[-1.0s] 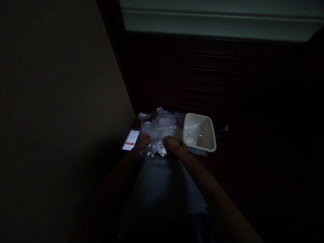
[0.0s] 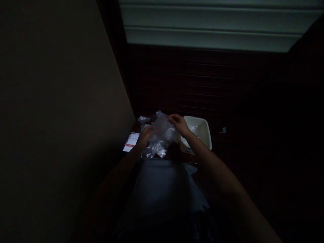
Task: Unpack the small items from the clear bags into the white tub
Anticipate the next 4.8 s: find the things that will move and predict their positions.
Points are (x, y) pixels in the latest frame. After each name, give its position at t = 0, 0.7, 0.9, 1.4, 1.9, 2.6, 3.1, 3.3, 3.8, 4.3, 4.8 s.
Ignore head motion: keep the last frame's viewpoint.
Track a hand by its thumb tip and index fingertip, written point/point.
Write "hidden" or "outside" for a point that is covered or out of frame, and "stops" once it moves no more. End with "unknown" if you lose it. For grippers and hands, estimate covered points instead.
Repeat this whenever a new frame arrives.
clear plastic bag: (163, 129) (165, 132) (166, 133) (166, 134) (165, 132) (165, 136) (158, 129) (160, 133) (160, 136) stops
left hand: (153, 131)/(153, 128) (159, 127)/(159, 128) (163, 130)/(164, 132) (162, 136)/(163, 134) (153, 132)/(151, 133) (161, 137)/(159, 137) (151, 129)/(151, 129) (151, 130)/(150, 131) (151, 130)/(150, 131) (151, 130)/(149, 129) (150, 131)/(151, 132)
right hand: (169, 118)/(168, 118) (173, 123)/(173, 124) (172, 124)/(171, 125) (176, 121)/(176, 121) (179, 119)/(178, 119) (168, 124)/(167, 121) (167, 131)/(168, 129) (169, 129)/(171, 131) (171, 129)/(174, 128) (172, 131)/(172, 130) (170, 133)/(169, 129)

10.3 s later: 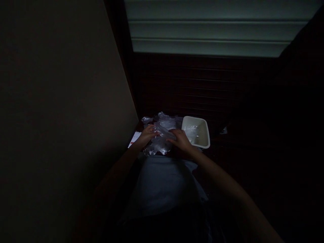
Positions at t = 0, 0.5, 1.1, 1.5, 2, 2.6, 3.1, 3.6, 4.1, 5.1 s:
clear plastic bag: (164, 132) (163, 134) (162, 136) (163, 138) (167, 139) (168, 140) (168, 140) (166, 135) (165, 135) (166, 139)
left hand: (159, 133)/(156, 126) (157, 134)/(154, 128) (158, 132)/(157, 127) (158, 133)/(157, 127) (165, 142)/(165, 134) (162, 145)/(162, 143) (165, 143)/(164, 141) (163, 135)/(162, 135) (163, 136)/(162, 135) (163, 139)/(162, 131)
right hand: (168, 140)/(168, 132) (171, 136)/(169, 136) (167, 138)/(167, 131) (171, 136)/(168, 134) (172, 137)/(170, 136) (175, 133)/(174, 133) (173, 133)/(172, 133) (172, 133)/(171, 130) (171, 136)/(170, 134) (173, 135)/(171, 135)

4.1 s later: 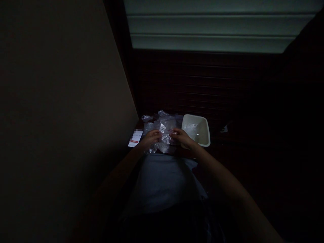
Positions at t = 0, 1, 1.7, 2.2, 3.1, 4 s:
clear plastic bag: (165, 133) (165, 137) (167, 133) (169, 137) (190, 130) (189, 130)
right hand: (170, 134)/(169, 132) (173, 133)/(171, 133) (173, 131)/(173, 130) (174, 133)/(173, 134) (191, 129)/(188, 128) (185, 124)/(181, 120)

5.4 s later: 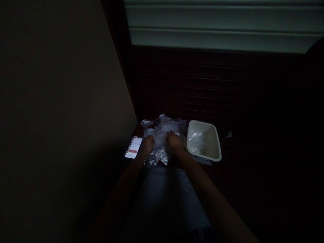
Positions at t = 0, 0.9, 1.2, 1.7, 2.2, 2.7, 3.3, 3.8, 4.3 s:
clear plastic bag: (160, 138) (163, 136) (164, 139) (165, 137) (163, 144) (163, 143) (159, 144) (161, 147) (165, 146)
left hand: (153, 140)/(155, 141) (158, 139)/(159, 139) (157, 139)/(158, 139) (155, 129)/(160, 132) (163, 136)/(160, 137) (155, 143)/(158, 137) (156, 149)/(158, 139) (157, 150)/(158, 145) (159, 142)/(159, 141)
right hand: (169, 138)/(168, 133) (167, 136)/(169, 135) (169, 131)/(169, 131) (173, 131)/(171, 130) (167, 139)/(169, 139) (169, 137)/(169, 135) (168, 135)/(169, 133) (168, 138)/(168, 137) (173, 135)/(174, 132)

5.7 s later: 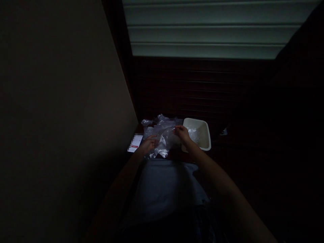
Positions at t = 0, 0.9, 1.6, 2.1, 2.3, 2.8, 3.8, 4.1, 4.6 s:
left hand: (156, 142)/(156, 136) (158, 133)/(158, 133) (156, 133)/(158, 138) (155, 132)/(158, 134) (154, 132)/(156, 134) (155, 133)/(157, 135) (158, 136)/(155, 139) (155, 137)/(154, 137) (156, 139)/(156, 137)
right hand: (175, 129)/(176, 127) (172, 135)/(171, 132) (171, 131)/(171, 133) (170, 136)/(171, 135) (172, 134)/(172, 134) (173, 135)/(173, 133) (171, 136)/(170, 135) (173, 134)/(173, 133) (174, 133)/(173, 133)

